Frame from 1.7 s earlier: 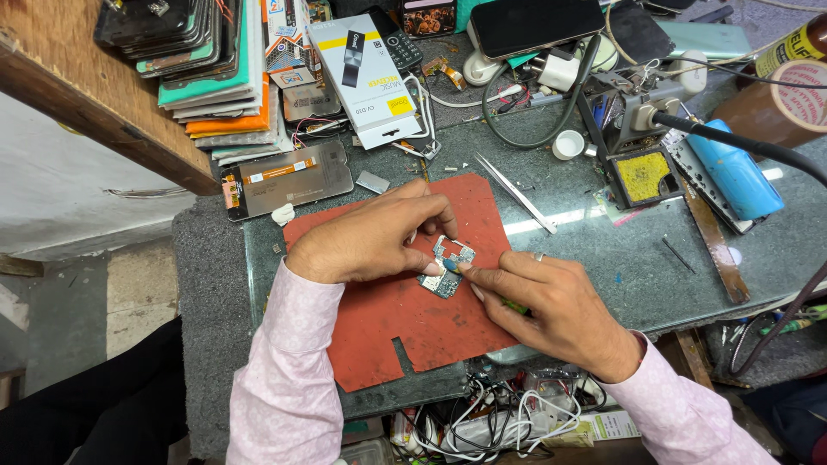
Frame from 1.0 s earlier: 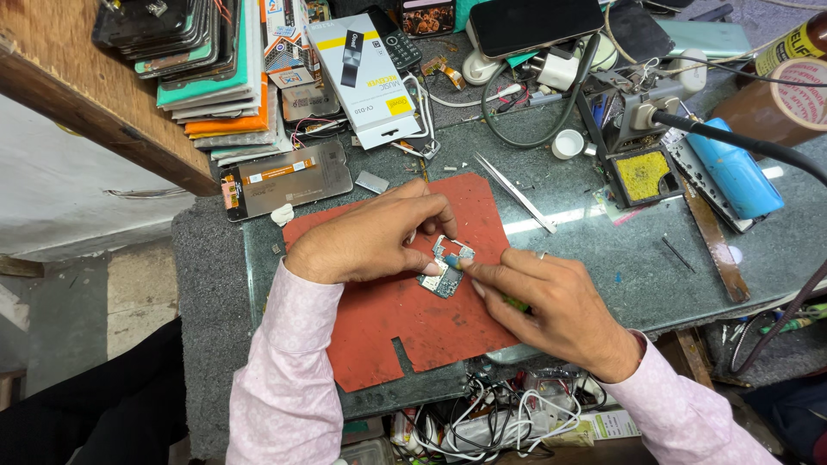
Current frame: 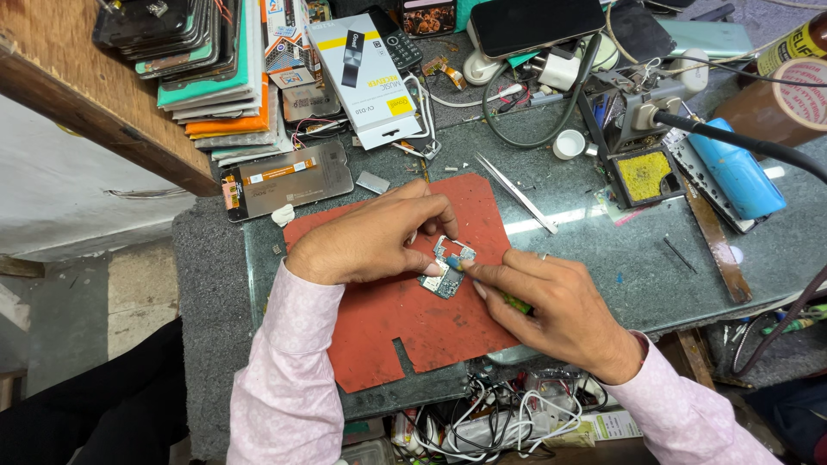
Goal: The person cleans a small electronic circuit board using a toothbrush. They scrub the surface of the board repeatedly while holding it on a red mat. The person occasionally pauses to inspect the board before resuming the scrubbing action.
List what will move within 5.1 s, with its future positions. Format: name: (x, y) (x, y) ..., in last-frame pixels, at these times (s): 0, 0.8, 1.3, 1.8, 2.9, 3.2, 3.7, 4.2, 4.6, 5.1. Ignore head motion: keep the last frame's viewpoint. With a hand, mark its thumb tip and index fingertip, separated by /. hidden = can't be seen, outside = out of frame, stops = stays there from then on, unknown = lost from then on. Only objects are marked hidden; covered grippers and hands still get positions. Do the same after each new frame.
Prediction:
left hand: (441, 276)/(442, 234) (437, 275)/(444, 233) (441, 274)/(444, 233) (440, 275)/(441, 234) (439, 276)/(442, 235) (440, 276)/(443, 235) (431, 306)/(448, 238) stops

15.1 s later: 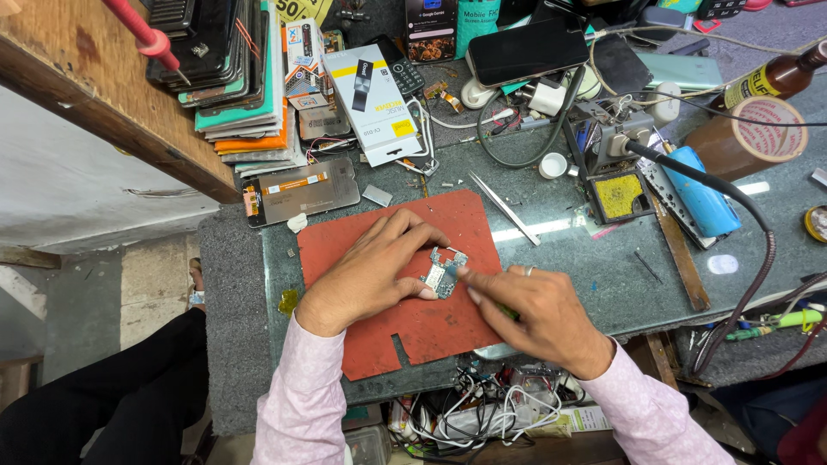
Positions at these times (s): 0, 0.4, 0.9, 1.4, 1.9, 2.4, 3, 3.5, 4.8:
green and blue toothbrush: (485, 296) (486, 297) (486, 294) (483, 295) (488, 276) (486, 276) (477, 305) (480, 296) (480, 303)
right hand: (479, 302)/(461, 274) (478, 301)/(463, 273) (477, 298)/(460, 271) (476, 297)/(463, 275) (483, 279)/(477, 264) (472, 291)/(463, 267) (473, 308)/(452, 282) stops

